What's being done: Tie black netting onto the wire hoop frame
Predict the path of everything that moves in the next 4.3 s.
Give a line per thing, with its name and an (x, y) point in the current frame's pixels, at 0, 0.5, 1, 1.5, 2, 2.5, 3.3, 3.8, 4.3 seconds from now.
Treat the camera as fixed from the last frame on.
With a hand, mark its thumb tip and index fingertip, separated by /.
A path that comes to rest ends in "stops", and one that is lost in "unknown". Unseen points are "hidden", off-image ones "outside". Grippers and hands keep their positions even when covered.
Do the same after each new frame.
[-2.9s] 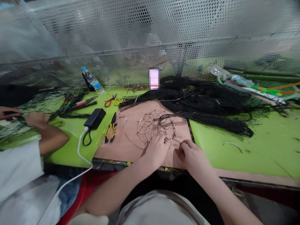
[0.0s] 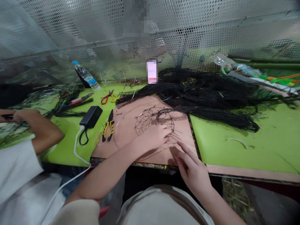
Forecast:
left hand: (168, 137)/(170, 135) (168, 133)/(169, 136) (166, 127)/(166, 130) (164, 132)/(169, 131) (163, 130)/(166, 131) (151, 129)/(153, 128) (155, 134)/(157, 135) (155, 131)/(157, 132) (155, 132)/(157, 130)
right hand: (178, 158)/(174, 155) (179, 156)/(177, 157) (180, 152)/(179, 154) (185, 147)/(182, 149) (183, 131)/(185, 136) (179, 127)/(180, 131) (178, 127)/(178, 129) (164, 131)/(161, 135) (166, 127)/(164, 128)

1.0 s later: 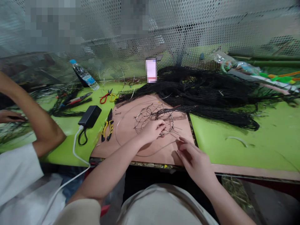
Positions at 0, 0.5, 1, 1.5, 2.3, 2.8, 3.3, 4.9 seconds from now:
left hand: (166, 126)/(166, 129) (164, 131)/(169, 130) (163, 129)/(165, 130) (150, 128)/(153, 127) (155, 134)/(157, 134) (155, 130)/(157, 131) (155, 132)/(156, 129) unknown
right hand: (180, 151)/(179, 153) (184, 147)/(182, 148) (183, 130)/(185, 135) (178, 127)/(180, 130) (178, 126)/(177, 128) (163, 130)/(160, 134) (165, 126)/(164, 127) (171, 126)/(164, 126)

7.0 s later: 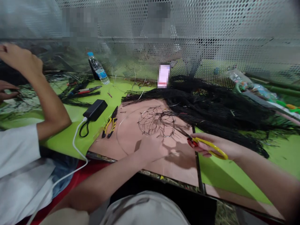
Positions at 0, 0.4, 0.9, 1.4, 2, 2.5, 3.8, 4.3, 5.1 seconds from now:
wire hoop with black netting: (157, 122) (156, 119) (157, 117) (156, 117) (156, 117) (156, 115) (145, 114) (145, 114) (150, 119)
red and yellow handled scissors: (198, 142) (187, 141) (180, 137) (175, 138) (174, 138) (176, 137) (160, 112) (115, 90) (116, 98)
left hand: (163, 142)/(163, 144) (159, 138)/(160, 139) (158, 136)/(157, 138) (158, 137)/(158, 139) (158, 137)/(158, 138) (153, 132)/(153, 133) (169, 122)/(167, 114) (124, 93)/(111, 91) (157, 133)/(156, 133)
right hand: (197, 145)/(192, 145) (180, 138)/(189, 147) (172, 133)/(181, 144) (169, 135)/(177, 144) (168, 136)/(177, 145) (172, 134)/(177, 145) (155, 118)/(155, 113) (173, 129)/(171, 128) (184, 162)/(181, 161)

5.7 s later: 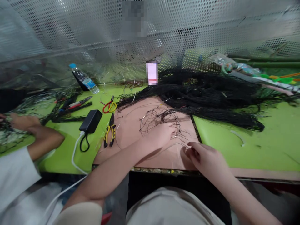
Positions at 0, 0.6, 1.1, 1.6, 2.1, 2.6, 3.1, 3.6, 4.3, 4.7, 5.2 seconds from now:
wire hoop with black netting: (160, 122) (165, 126) (164, 126) (164, 126) (163, 126) (166, 128) (169, 129) (170, 130) (165, 128) stops
long curved silver wire: (116, 134) (120, 133) stops
left hand: (172, 133)/(173, 137) (177, 138)/(182, 140) (176, 141)/(180, 145) (181, 145)/(179, 144) (182, 146)/(179, 145) (181, 148)/(178, 147) (176, 142)/(177, 142) (178, 141)/(178, 143) (178, 141)/(179, 144) (176, 142)/(178, 145) (174, 140)/(173, 142)
right hand: (192, 149)/(188, 149) (192, 147)/(193, 151) (194, 131)/(193, 133) (190, 130)/(188, 134) (192, 125)/(194, 130) (195, 142)/(191, 141) (187, 145)/(183, 148) (184, 145)/(183, 149) (183, 145)/(180, 146) (182, 146)/(183, 149) (183, 147)/(184, 152)

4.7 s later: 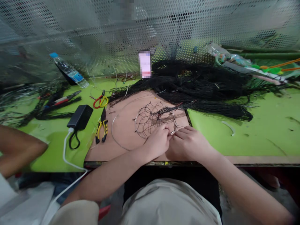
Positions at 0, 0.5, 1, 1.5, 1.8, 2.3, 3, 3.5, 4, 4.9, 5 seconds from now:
left hand: (169, 135)/(171, 138) (167, 133)/(167, 135) (169, 132)/(171, 132) (169, 132)/(173, 132) (170, 132)/(175, 132) (170, 132)/(177, 130) (176, 131)/(175, 127) (175, 133)/(175, 129) (174, 133)/(177, 131) stops
right hand: (175, 139)/(176, 142) (176, 140)/(177, 144) (177, 137)/(176, 139) (178, 138)/(176, 139) (177, 137)/(175, 138) (176, 136)/(176, 137) (175, 134)/(174, 134) (176, 133)/(175, 135) (179, 129)/(177, 132) (180, 132)/(178, 136) (180, 131)/(178, 135)

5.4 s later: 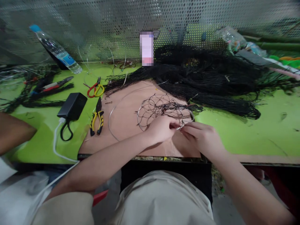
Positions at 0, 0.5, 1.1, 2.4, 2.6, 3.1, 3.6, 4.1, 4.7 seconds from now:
long curved silver wire: (109, 119) (110, 116) (110, 115) (110, 117) (110, 117) (110, 116) (111, 117) (113, 116) (114, 115)
left hand: (178, 130)/(183, 128) (176, 129)/(180, 130) (176, 128)/(179, 130) (173, 130)/(175, 132) (172, 130)/(172, 130) (167, 127)/(174, 129) (173, 128)/(176, 130) stops
right hand: (183, 130)/(180, 132) (182, 132)/(180, 134) (182, 133)/(179, 134) (182, 134)/(177, 133) (182, 134)/(177, 133) (184, 137)/(176, 133) (185, 136)/(176, 134) (187, 135)/(176, 133) (187, 134)/(177, 132)

